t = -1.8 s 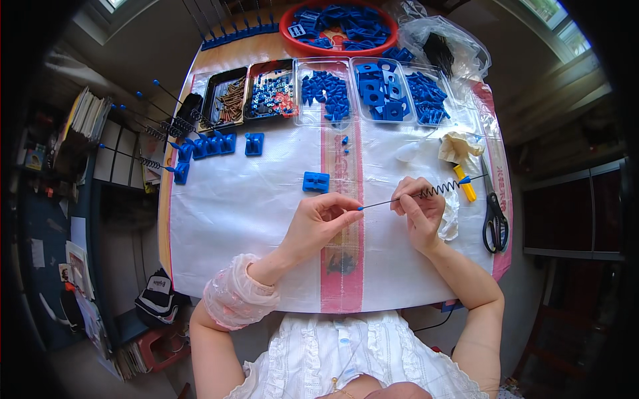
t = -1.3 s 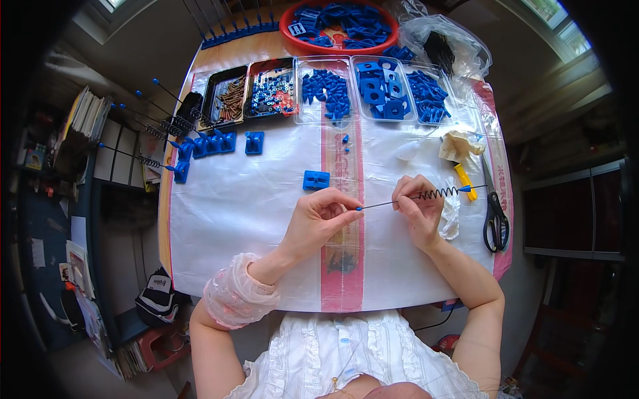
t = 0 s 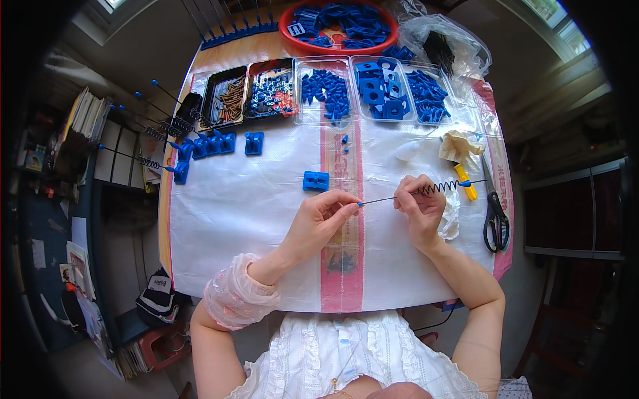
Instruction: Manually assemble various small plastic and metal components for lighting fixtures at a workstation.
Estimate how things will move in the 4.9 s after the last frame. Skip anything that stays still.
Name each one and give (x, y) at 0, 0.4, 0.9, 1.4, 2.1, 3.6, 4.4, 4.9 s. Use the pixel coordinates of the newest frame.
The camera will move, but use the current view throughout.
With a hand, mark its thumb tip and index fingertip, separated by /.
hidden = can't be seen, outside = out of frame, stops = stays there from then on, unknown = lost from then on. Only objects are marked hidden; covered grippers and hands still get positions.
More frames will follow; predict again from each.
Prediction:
black spring rod with blue tips: (427, 190) (426, 190) (423, 188) (424, 184) (426, 188) (382, 204) (390, 194) (388, 197)
left hand: (354, 208)/(359, 205) (356, 213)/(358, 210) (359, 218)/(360, 214) (360, 218)/(362, 215) (360, 222)/(363, 217) (351, 202)/(349, 180) (305, 172)/(302, 158) (321, 182)/(323, 171)
right hand: (397, 195)/(402, 195) (393, 198)/(398, 196) (392, 196)/(399, 198) (395, 195)/(402, 198) (396, 198)/(404, 203) (397, 213)/(406, 212) (403, 204)/(411, 197) (404, 201)/(411, 192)

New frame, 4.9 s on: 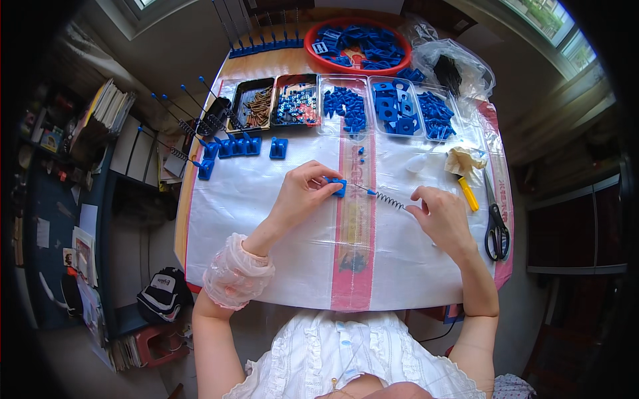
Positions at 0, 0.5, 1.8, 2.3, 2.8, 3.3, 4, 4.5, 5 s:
white glue bottle with thin nozzle: (417, 164) (417, 164) (423, 182) (427, 181) (428, 183) (427, 191) stops
right hand: (411, 209)/(418, 201) (429, 200)/(436, 189) (413, 187)/(416, 177) (426, 181)/(418, 172) (429, 182)/(431, 174) (421, 188)/(421, 189) (416, 189)/(419, 192) stops

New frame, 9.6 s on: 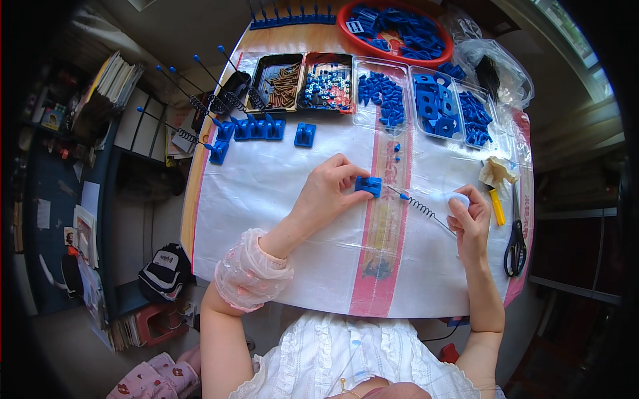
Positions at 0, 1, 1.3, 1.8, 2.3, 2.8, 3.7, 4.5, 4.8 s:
white glue bottle with thin nozzle: (458, 202) (458, 202) (459, 201) (484, 178) (512, 171) (466, 167) (454, 168) stops
right hand: (451, 199)/(454, 202) (451, 199)/(454, 200) (452, 198)/(454, 201) (495, 181)/(483, 168) (504, 174)/(507, 154) (455, 173)/(461, 160) (445, 175)/(458, 161) (409, 207)/(416, 200) (424, 222)/(431, 218)

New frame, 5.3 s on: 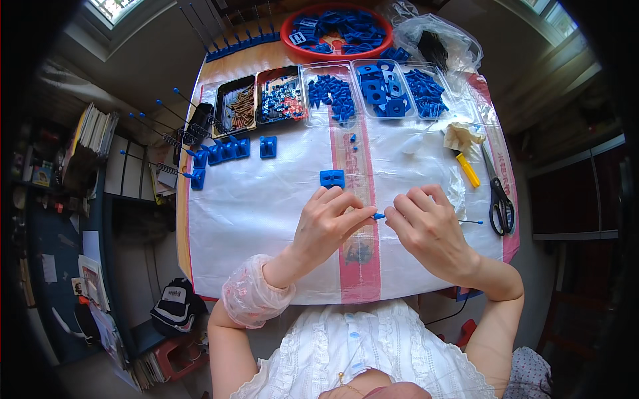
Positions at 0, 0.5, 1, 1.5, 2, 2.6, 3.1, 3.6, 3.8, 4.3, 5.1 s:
black spring rod with blue tips: (411, 218) (397, 174) (387, 160) (384, 157) (385, 155) (393, 165) (380, 141) (370, 142) (367, 144) (366, 147) (363, 150)
left hand: (370, 223)/(372, 212) (363, 204)/(363, 191) (357, 195)/(357, 185) (356, 195)/(355, 185) (358, 195)/(356, 186) (359, 199)/(357, 187) (338, 191)/(325, 155) (337, 189)/(332, 168) (338, 189)/(334, 171) stops
right hand: (403, 222)/(401, 218) (381, 204)/(385, 187) (365, 184)/(361, 168) (370, 182)/(378, 155) (412, 173)/(413, 166) (368, 191)/(364, 174) (358, 168)/(355, 152) (348, 164)/(345, 151) (345, 166)/(343, 153) (346, 169)/(342, 157) (344, 168)/(340, 158)

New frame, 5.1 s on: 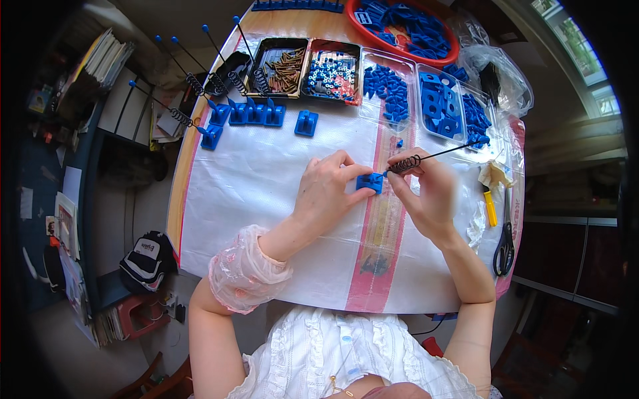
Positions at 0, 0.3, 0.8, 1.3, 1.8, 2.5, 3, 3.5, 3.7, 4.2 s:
black spring rod with blue tips: (413, 162) (410, 162) (405, 163) (401, 164) (409, 160) stops

